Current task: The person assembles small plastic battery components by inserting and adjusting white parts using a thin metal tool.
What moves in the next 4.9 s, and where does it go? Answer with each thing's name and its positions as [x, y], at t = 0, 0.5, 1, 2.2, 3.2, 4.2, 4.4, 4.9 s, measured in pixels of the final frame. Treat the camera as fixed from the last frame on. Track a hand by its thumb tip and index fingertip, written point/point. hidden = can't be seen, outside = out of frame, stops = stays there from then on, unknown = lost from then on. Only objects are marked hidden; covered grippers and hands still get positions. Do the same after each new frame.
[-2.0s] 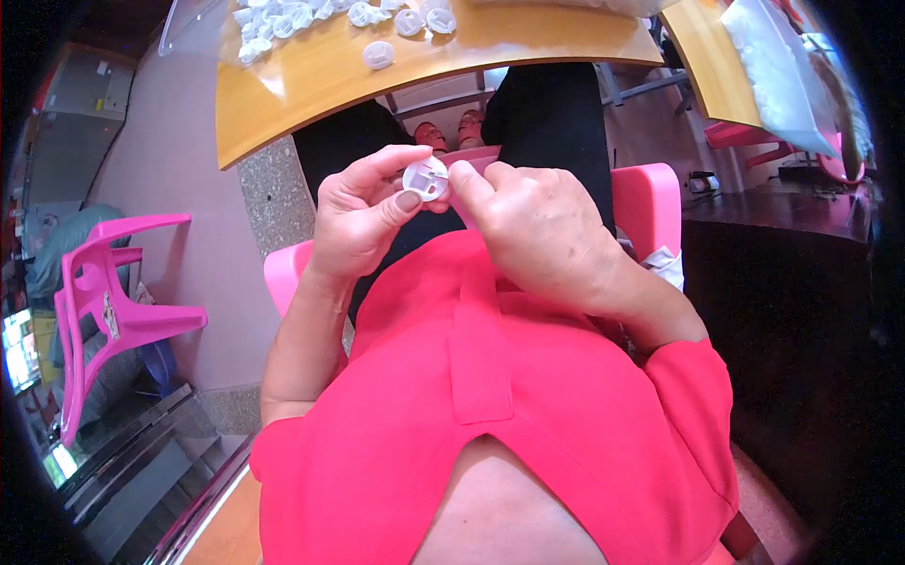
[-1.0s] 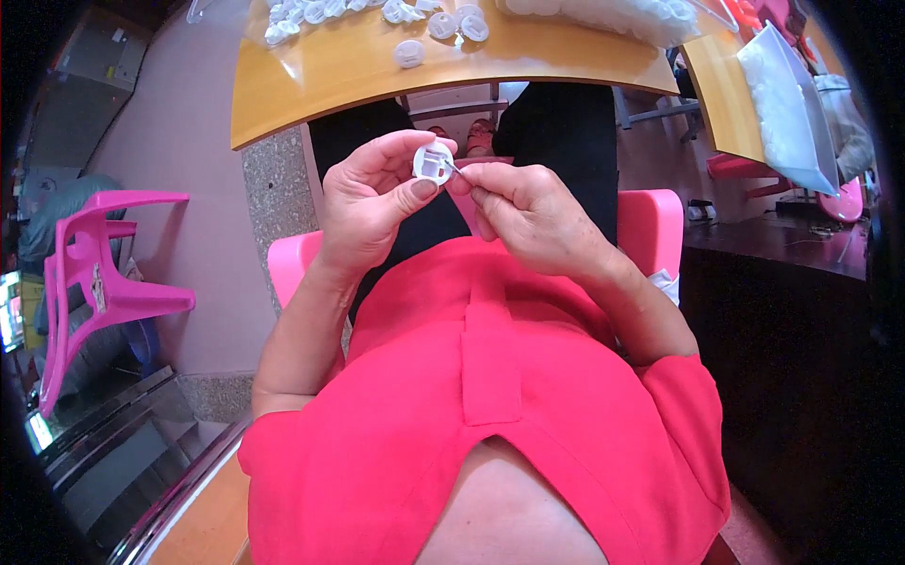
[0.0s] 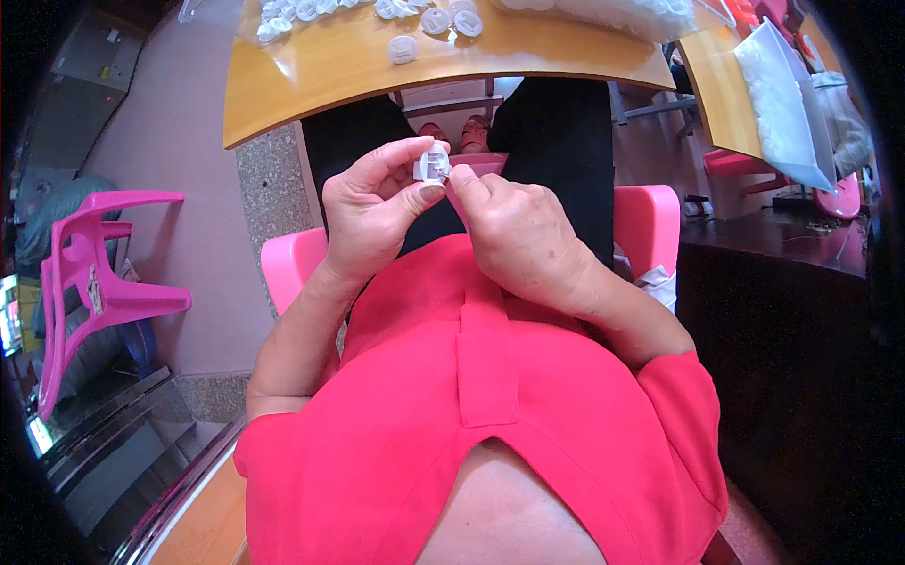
thin metal tool: [444, 178] [460, 204] [458, 186] [468, 209] [467, 159] [456, 139] [443, 156] [444, 158]
round white plastic part: [433, 167] [454, 189] [439, 173] [461, 200] hidden hidden hidden hidden
round white plastic part: [403, 48] [403, 48] [403, 48] [403, 48] [396, 51] [423, 144] [422, 143] [428, 149]
left hand: [439, 189]/[432, 144] [461, 206]/[463, 177] [419, 185]/[435, 150] [467, 198]/[472, 189] [398, 44]/[395, 42] [417, 166]/[421, 110] [416, 165]/[416, 112] [429, 172]/[431, 115]
right hand: [473, 209]/[473, 192] [493, 221]/[495, 203] [509, 220]/[491, 187] [501, 223]/[497, 199] [518, 192]/[500, 162] [490, 167]/[471, 136] [480, 187]/[454, 148] [476, 190]/[460, 154]

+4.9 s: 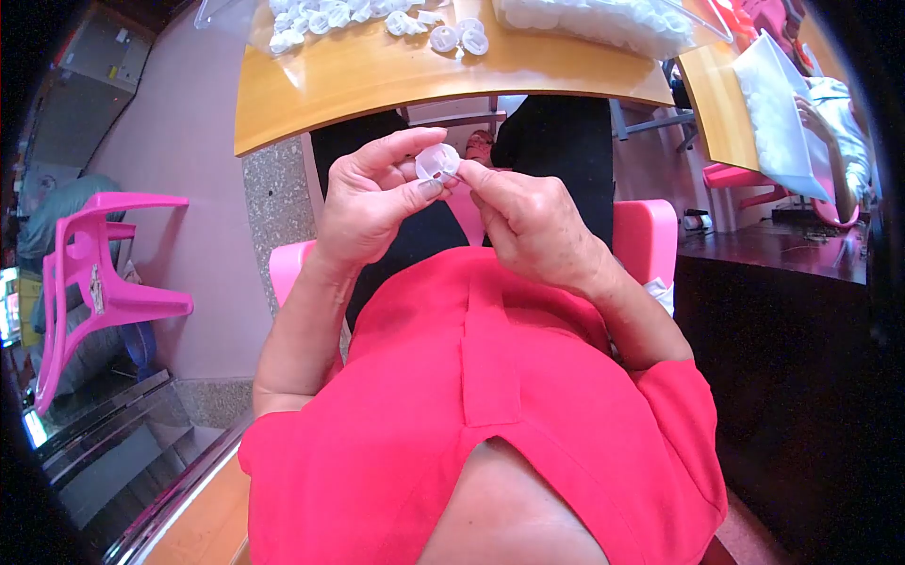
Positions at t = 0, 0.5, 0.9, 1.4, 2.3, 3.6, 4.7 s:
thin metal tool: [451, 174] [456, 167] [462, 164] [463, 163] [471, 192] [480, 199] [457, 166]
round white plastic part: [437, 165] [439, 165] [445, 160] [446, 163] [459, 193] [464, 203] [443, 160]
left hand: [437, 187]/[440, 133] [444, 187]/[443, 138] [424, 162]/[440, 130] [428, 168]/[442, 135] [458, 200]/[472, 176] [458, 205]/[471, 182] [439, 177]/[440, 139]
right hand: [481, 205]/[467, 170] [483, 190]/[458, 167] [494, 200]/[478, 161] [495, 207]/[481, 159] [519, 226]/[504, 207] [515, 227]/[503, 208] [478, 192]/[460, 186]

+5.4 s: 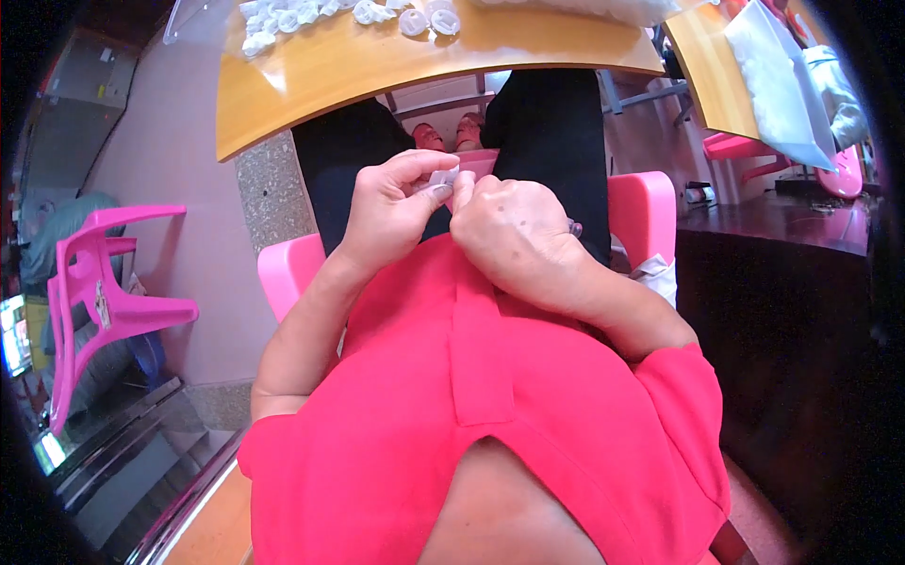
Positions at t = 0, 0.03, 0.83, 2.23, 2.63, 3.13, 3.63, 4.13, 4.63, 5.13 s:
thin metal tool: [447, 185] [448, 186] [442, 171] [463, 148] [463, 149] [450, 160] [486, 102] [495, 113] [430, 152] [429, 157]
round white plastic part: [443, 181] [445, 182] [431, 166] outside hidden hidden hidden hidden hidden hidden
round white plastic part: [413, 23] [413, 23] [413, 23] [413, 23] [413, 23] [412, 24] [449, 147] [453, 140] [406, 143] [410, 147]
left hand: [451, 186]/[456, 164] [454, 187]/[459, 166] [414, 164]/[434, 145] outside outside [420, 38]/[419, 5] [457, 172]/[462, 130] [461, 171]/[440, 113] [372, 146]/[398, 110] [384, 154]/[405, 118]
right hand: [480, 208]/[479, 187] [481, 209]/[480, 188] [493, 201]/[475, 177] [523, 182]/[499, 154] [520, 187]/[503, 165] [510, 198]/[492, 173] [478, 135]/[462, 129] [469, 139]/[460, 126] [471, 179]/[435, 139] [471, 185]/[437, 149]

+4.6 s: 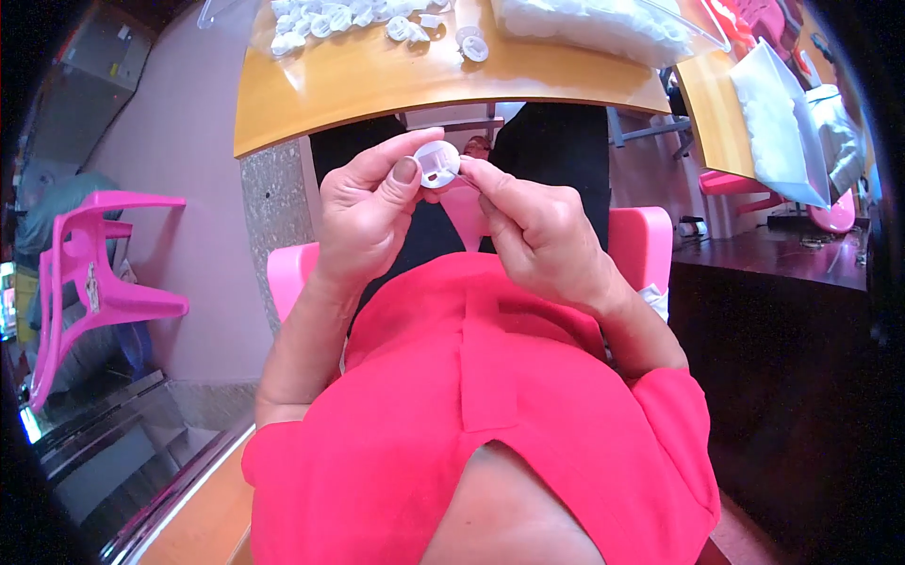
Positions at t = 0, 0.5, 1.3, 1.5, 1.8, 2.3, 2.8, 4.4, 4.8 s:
thin metal tool: [458, 175] [455, 179] [464, 164] [465, 163] [468, 164] [467, 173] [477, 190] [467, 172] [466, 177]
round white plastic part: [437, 164] [441, 168] [445, 163] [444, 160] [449, 165] [457, 174] [467, 189] [448, 170] [449, 169]
right hand: [493, 204]/[465, 163] [491, 209]/[465, 173] [491, 200]/[465, 171] [501, 196]/[477, 159] [511, 204]/[486, 161] [510, 212]/[490, 169] [516, 222]/[500, 204] [485, 192]/[467, 189] [485, 195]/[468, 194]

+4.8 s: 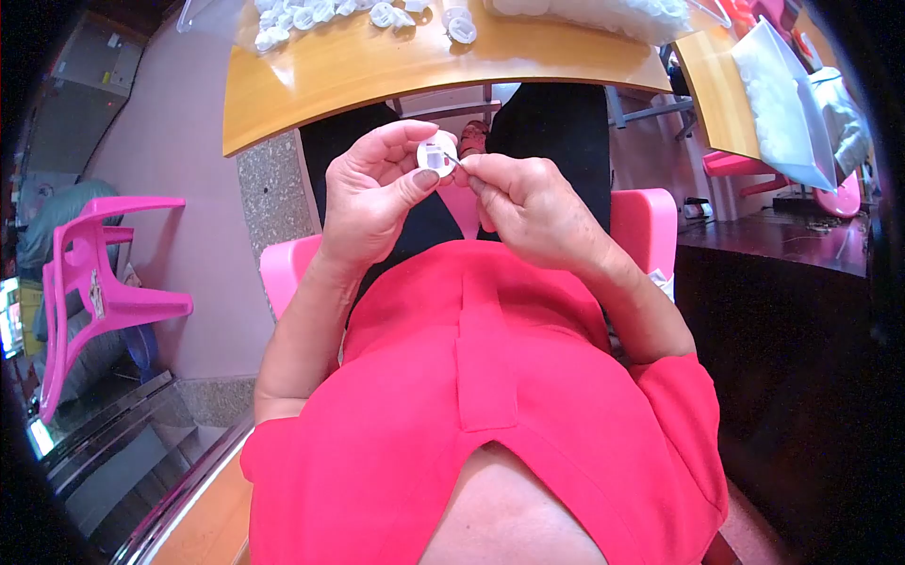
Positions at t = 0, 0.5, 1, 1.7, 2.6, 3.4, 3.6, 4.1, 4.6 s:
thin metal tool: [457, 162] [455, 178] [463, 189] hidden [343, 409] [347, 490] [350, 519] [451, 239] [498, 116]
round white plastic part: [437, 155] [442, 165] [452, 178] [451, 187] [432, 163] hidden hidden hidden hidden
round white plastic part: [400, 18] [400, 18] [400, 18] [400, 18] [400, 18] [400, 18] [400, 18] [402, 25] [477, 157]
left hand: [439, 175]/[434, 129] [445, 186]/[442, 143] [454, 194]/[463, 159] [447, 182]/[462, 163] [408, 155]/[439, 130] outside outside [391, 40]/[396, 28] [476, 181]/[469, 129]
right hand: [478, 181]/[460, 180] [482, 209]/[483, 193] [506, 219]/[499, 197] [488, 217]/[490, 198] [435, 491]/[406, 411] outside [474, 533]/[395, 481] [443, 336]/[419, 275] [488, 147]/[482, 151]

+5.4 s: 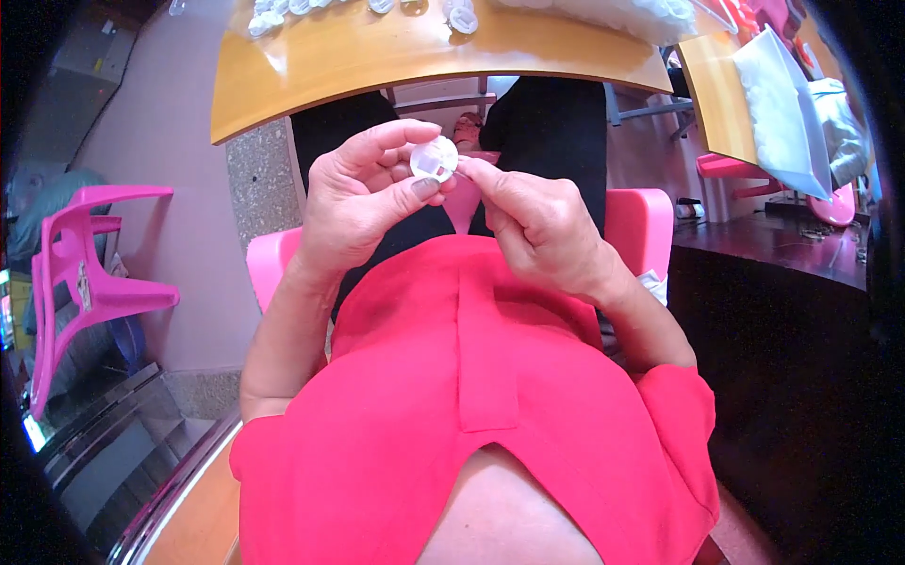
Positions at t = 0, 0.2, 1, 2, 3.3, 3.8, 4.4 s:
thin metal tool: [455, 169] [455, 171] [457, 170] [462, 163] [471, 191] [473, 187] [479, 200]
round white plastic part: [434, 160] [436, 167] [440, 166] [448, 164] [466, 193] [471, 187] [475, 204]
left hand: [432, 185]/[435, 129] [434, 193]/[437, 134] [437, 190]/[439, 137] [427, 168]/[442, 132] [453, 200]/[463, 168] [447, 199]/[457, 157] [458, 215]/[470, 180]
right hand: [501, 203]/[465, 160] [497, 205]/[466, 159] [494, 203]/[464, 166] [506, 198]/[477, 154] [498, 223]/[502, 206] [509, 222]/[511, 188] [515, 227]/[513, 207]

